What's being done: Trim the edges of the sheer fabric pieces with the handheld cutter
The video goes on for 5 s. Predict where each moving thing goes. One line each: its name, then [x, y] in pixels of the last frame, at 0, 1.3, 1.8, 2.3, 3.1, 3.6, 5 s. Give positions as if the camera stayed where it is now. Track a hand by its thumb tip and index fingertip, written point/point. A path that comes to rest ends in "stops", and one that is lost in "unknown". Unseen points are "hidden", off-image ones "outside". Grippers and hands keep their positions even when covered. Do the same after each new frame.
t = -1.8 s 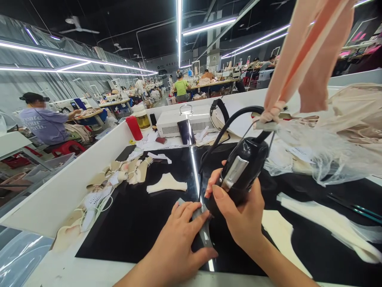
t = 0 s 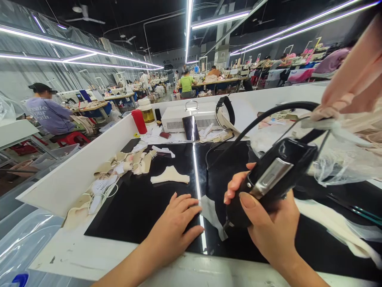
black handheld cutter: [272, 182] [259, 181] [256, 171] [245, 176] [273, 169] [271, 169] [281, 162]
sheer fabric piece: [209, 212] [212, 225] [209, 215] [207, 217] [212, 216] [214, 218] [211, 222]
left hand: [201, 230]/[204, 211] [209, 234]/[218, 222] [208, 242]/[218, 223] [211, 248]/[217, 225] [215, 253]/[215, 225] [221, 244]/[223, 215] [232, 237]/[234, 208]
right hand: [238, 190]/[248, 176] [232, 196]/[242, 175] [228, 179]/[241, 164] [221, 186]/[232, 171] [241, 178]/[256, 162] [238, 177]/[254, 163] [245, 170]/[258, 164]

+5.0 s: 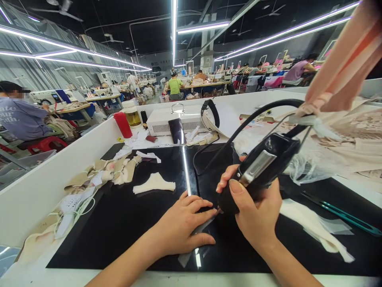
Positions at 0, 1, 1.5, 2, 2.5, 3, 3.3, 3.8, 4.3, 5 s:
black handheld cutter: [258, 171] [263, 168] [245, 162] stops
sheer fabric piece: [197, 233] [197, 229] [197, 229] [177, 228] [155, 187] [158, 183] [159, 183] [153, 183] stops
sheer fabric piece: [256, 234] [256, 234] [256, 234] [256, 234] [256, 234] [256, 234] [256, 234] [256, 234] [256, 234] [263, 228]
left hand: [218, 247]/[220, 214] [203, 222]/[210, 201] [189, 214]/[190, 215] [173, 214]/[173, 214] [152, 193]/[152, 182] [157, 176]/[156, 172] [158, 180]/[157, 174] [149, 178]/[152, 172] [195, 219]/[203, 218] [239, 249]/[250, 240]
right hand: [226, 177]/[239, 170] [229, 175]/[242, 168] [262, 200]/[289, 190] [182, 210]/[183, 216] [164, 185]/[163, 190] [164, 180]/[167, 180] [165, 184]/[169, 183] [167, 202]/[164, 203] [266, 236]/[261, 236] [265, 237]/[258, 247]

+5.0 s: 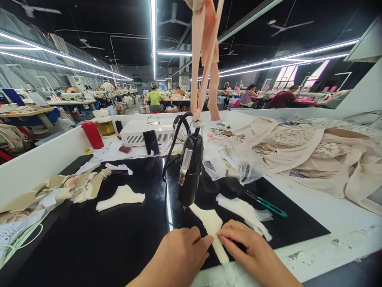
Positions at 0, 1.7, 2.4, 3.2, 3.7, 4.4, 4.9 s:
sheer fabric piece: [211, 226] [183, 255] [162, 248] [154, 254] [154, 268] [161, 242] [158, 242]
left hand: [202, 252]/[211, 241] [192, 230]/[189, 236] [165, 229]/[158, 234] [158, 231]/[154, 236] [159, 241]/[157, 249] [151, 244]/[158, 243] [148, 245]/[157, 236]

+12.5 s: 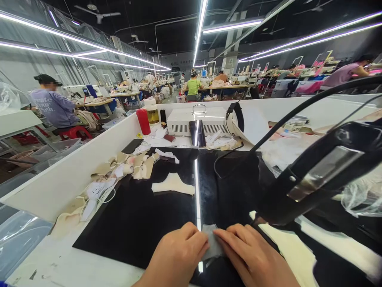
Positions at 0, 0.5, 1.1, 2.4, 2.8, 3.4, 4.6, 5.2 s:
black handheld cutter: [316, 177] [316, 177] [316, 177] [316, 177] [316, 177] [276, 189] [265, 184] [253, 184]
sheer fabric piece: [211, 244] [210, 245] [210, 245] [215, 242] [224, 251] [226, 251] [223, 249] [221, 249]
sheer fabric piece: [211, 241] [210, 242] [210, 242] [214, 239] [224, 249] [226, 248] [223, 247] [221, 247]
left hand: [205, 241]/[206, 247] [205, 241]/[206, 246] [204, 239]/[207, 244] [222, 257]/[217, 240] [232, 272]/[219, 247] [232, 274]/[218, 249] [229, 269]/[218, 248] [232, 268]/[219, 250]
right hand: [227, 241]/[215, 232] [228, 241]/[214, 233] [225, 239]/[214, 232] [230, 244]/[216, 231] [289, 213]/[327, 168] [242, 200]/[247, 177] [230, 194]/[239, 175] [222, 190]/[232, 174]

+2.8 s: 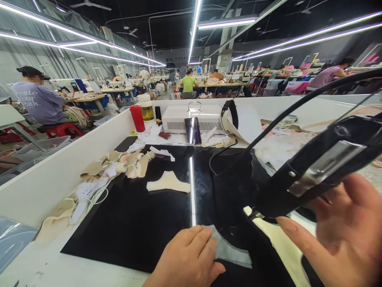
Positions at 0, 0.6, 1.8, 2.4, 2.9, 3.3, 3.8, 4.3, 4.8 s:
black handheld cutter: [319, 169] [273, 185] [261, 181] [249, 180] [295, 190] outside outside outside outside
left hand: [228, 267]/[215, 243] [228, 270]/[214, 245] [225, 265]/[214, 244] [228, 263]/[215, 246] [223, 268]/[214, 245] [223, 257]/[222, 253] [245, 256]/[235, 266] [244, 254]/[236, 269] [236, 254]/[235, 268]
right hand: [283, 208]/[319, 163] [240, 197]/[243, 174] [227, 191]/[236, 172] [219, 188]/[228, 171] [258, 200]/[262, 177] [320, 246]/[308, 203] [317, 249]/[305, 205] [314, 248]/[304, 205] [316, 245]/[309, 202]

